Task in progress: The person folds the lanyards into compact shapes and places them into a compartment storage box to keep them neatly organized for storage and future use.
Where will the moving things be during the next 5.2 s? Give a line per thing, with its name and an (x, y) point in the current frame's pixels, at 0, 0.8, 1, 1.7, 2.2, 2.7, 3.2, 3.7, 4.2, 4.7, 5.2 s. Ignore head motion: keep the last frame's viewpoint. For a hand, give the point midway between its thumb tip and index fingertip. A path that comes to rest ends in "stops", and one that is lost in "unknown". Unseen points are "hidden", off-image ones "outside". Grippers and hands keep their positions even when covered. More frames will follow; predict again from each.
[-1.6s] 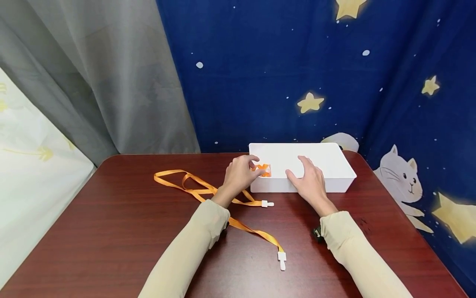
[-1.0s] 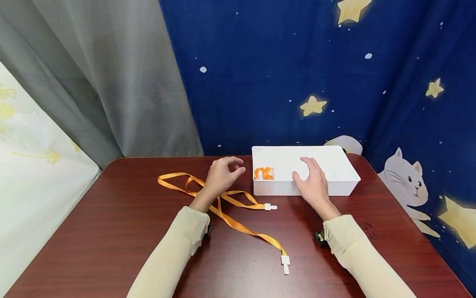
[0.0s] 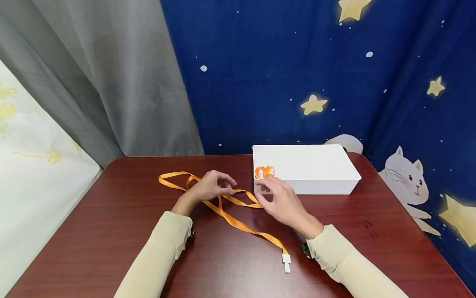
orange lanyard with white clip: (232, 221) (232, 221) (232, 221) (232, 221) (232, 221) (230, 219) (232, 216) (232, 216) (234, 211) (237, 202) (238, 198)
left hand: (231, 190) (222, 202) (222, 206) (218, 214) (219, 213) (219, 212) (222, 208) (223, 213) (228, 214) (230, 205) (231, 193)
right hand: (251, 191) (240, 216) (239, 221) (241, 229) (242, 227) (242, 229) (242, 224) (241, 227) (240, 219) (243, 209) (248, 204)

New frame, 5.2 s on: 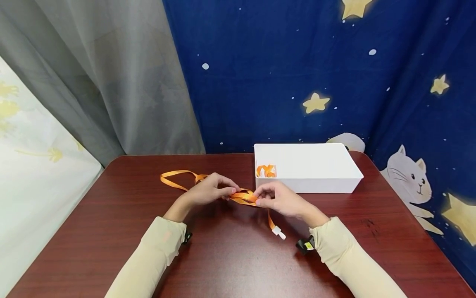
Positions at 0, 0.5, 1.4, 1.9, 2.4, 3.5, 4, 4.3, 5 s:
orange lanyard with white clip: (242, 197) (244, 194) (250, 189) (252, 186) (250, 179) (250, 181) (248, 184) (249, 185) (249, 179)
left hand: (233, 192) (237, 199) (244, 194) (249, 196) (245, 184) (252, 161) (252, 156) (252, 154) (251, 150)
right hand: (250, 203) (253, 193) (254, 180) (255, 172) (259, 168) (251, 174) (246, 176) (244, 180) (242, 183)

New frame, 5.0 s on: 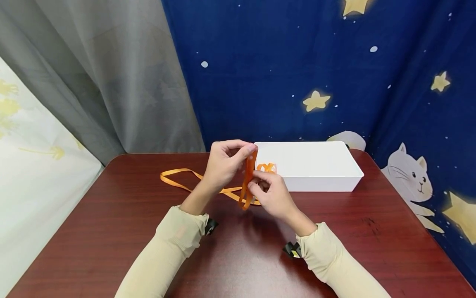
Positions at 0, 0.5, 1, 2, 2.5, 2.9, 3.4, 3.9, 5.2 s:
orange lanyard with white clip: (248, 178) (248, 178) (248, 178) (248, 176) (249, 176) (251, 176) (254, 177) (256, 180) (263, 178)
left hand: (251, 149) (251, 148) (249, 146) (240, 139) (239, 138) (239, 142) (242, 147) (246, 154) (251, 172)
right hand: (242, 182) (238, 185) (236, 184) (240, 189) (241, 189) (243, 188) (247, 185) (249, 181) (257, 165)

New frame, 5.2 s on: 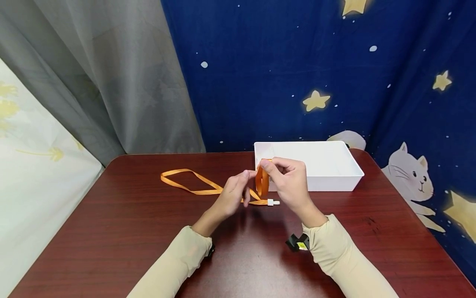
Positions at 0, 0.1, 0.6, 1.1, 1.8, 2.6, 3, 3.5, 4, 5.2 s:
orange lanyard with white clip: (263, 178) (262, 178) (263, 177) (263, 175) (261, 172) (258, 158) (258, 158) (256, 160) (253, 164) (249, 176)
left hand: (251, 172) (252, 173) (264, 187) (265, 187) (260, 185) (250, 174) (249, 173) (249, 172) (247, 173) (245, 180)
right hand: (257, 165) (257, 164) (258, 164) (257, 164) (261, 161) (269, 147) (268, 149) (258, 161) (248, 177) (249, 207)

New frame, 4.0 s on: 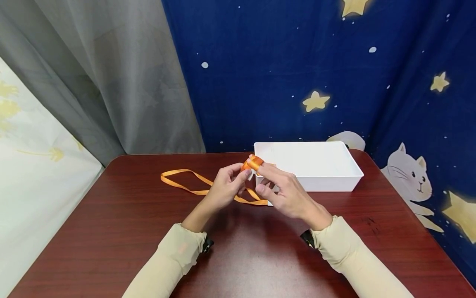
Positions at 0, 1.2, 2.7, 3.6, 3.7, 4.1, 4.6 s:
orange lanyard with white clip: (253, 164) (249, 177) (245, 181) (252, 179) (252, 179) (251, 177) (251, 175)
left hand: (248, 173) (245, 180) (245, 184) (249, 184) stops
right hand: (248, 177) (249, 207) (244, 205) (250, 180) (251, 177) (253, 173) (256, 173)

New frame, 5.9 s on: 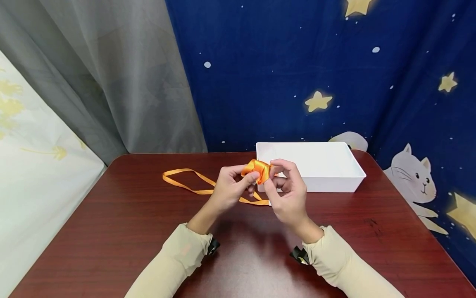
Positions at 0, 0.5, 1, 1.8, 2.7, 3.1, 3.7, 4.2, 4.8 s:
orange lanyard with white clip: (258, 171) (261, 173) (262, 176) (274, 173) (289, 161) (290, 156) (289, 160) (288, 161) (285, 169)
right hand: (265, 171) (256, 168) (257, 173) (270, 170) (285, 155) (284, 151) (283, 155) stops

